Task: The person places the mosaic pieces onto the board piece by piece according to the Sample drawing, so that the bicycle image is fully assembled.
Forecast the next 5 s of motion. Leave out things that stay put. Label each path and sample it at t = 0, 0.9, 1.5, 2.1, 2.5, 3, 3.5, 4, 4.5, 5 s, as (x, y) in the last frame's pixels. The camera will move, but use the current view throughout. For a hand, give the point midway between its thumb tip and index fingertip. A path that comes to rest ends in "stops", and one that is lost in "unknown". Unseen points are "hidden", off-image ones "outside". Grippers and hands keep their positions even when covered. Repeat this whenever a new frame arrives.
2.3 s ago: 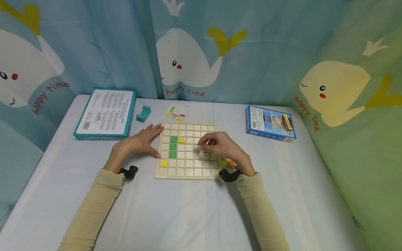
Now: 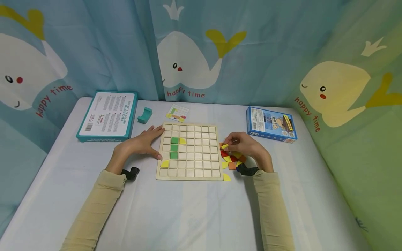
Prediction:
yellow quarter-circle tile: (225, 146) (211, 147) (199, 149) (179, 159) (173, 163) stops
right hand: (232, 148) (218, 145) (206, 148) (186, 157) (180, 161) (179, 163) (184, 161) (206, 157) (238, 154) (247, 154)

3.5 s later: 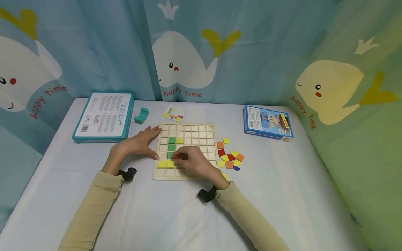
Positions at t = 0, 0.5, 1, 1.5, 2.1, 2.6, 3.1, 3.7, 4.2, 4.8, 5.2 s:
yellow quarter-circle tile: (235, 154) (235, 154) (235, 154) (235, 154) (235, 155) (227, 152) (212, 153) (193, 159) (179, 160) (165, 166) (161, 170)
right hand: (181, 161) (204, 156) (235, 152) (244, 153) (243, 154) (235, 151) (220, 151) (200, 153) (187, 159) (171, 164) (168, 169)

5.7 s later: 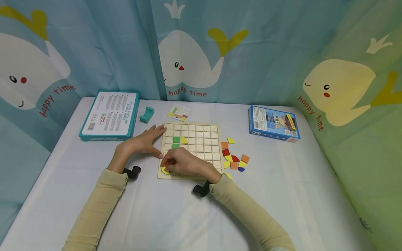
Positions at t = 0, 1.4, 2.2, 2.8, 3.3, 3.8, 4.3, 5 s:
yellow quarter-circle tile: (231, 141) (231, 141) (231, 141) (231, 141) (231, 140) (222, 144) (200, 151) (176, 167)
right hand: (171, 169) (183, 165) (227, 150) (240, 140) (239, 141) (229, 142) (207, 150) (184, 165)

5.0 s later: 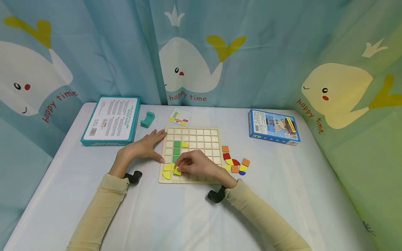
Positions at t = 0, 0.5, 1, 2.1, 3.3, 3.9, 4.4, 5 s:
right hand: (185, 169) (182, 173) (180, 174) (180, 176) (184, 173) (209, 168) (234, 162) (243, 165)

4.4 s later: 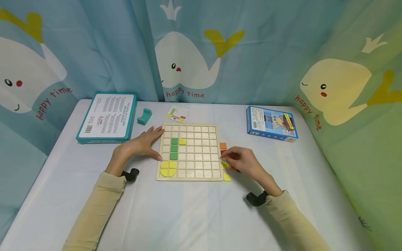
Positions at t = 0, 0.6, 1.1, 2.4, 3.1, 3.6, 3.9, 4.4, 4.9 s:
orange square tile: (232, 167) (233, 166) (233, 167) (196, 160) (185, 163) stops
right hand: (231, 159) (241, 163) (241, 168) (207, 159) (194, 163) (189, 165) (192, 165) (209, 157) (228, 148)

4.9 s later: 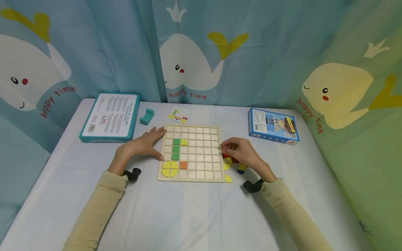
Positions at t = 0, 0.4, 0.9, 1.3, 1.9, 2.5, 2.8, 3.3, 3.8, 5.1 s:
orange square tile: (225, 147) (225, 147) (226, 148) (226, 147) (219, 148) (207, 153) (201, 158) (194, 163) stops
right hand: (230, 150) (234, 147) (234, 148) (234, 146) (228, 147) (217, 153) (212, 157) (203, 163) (200, 167) (239, 164)

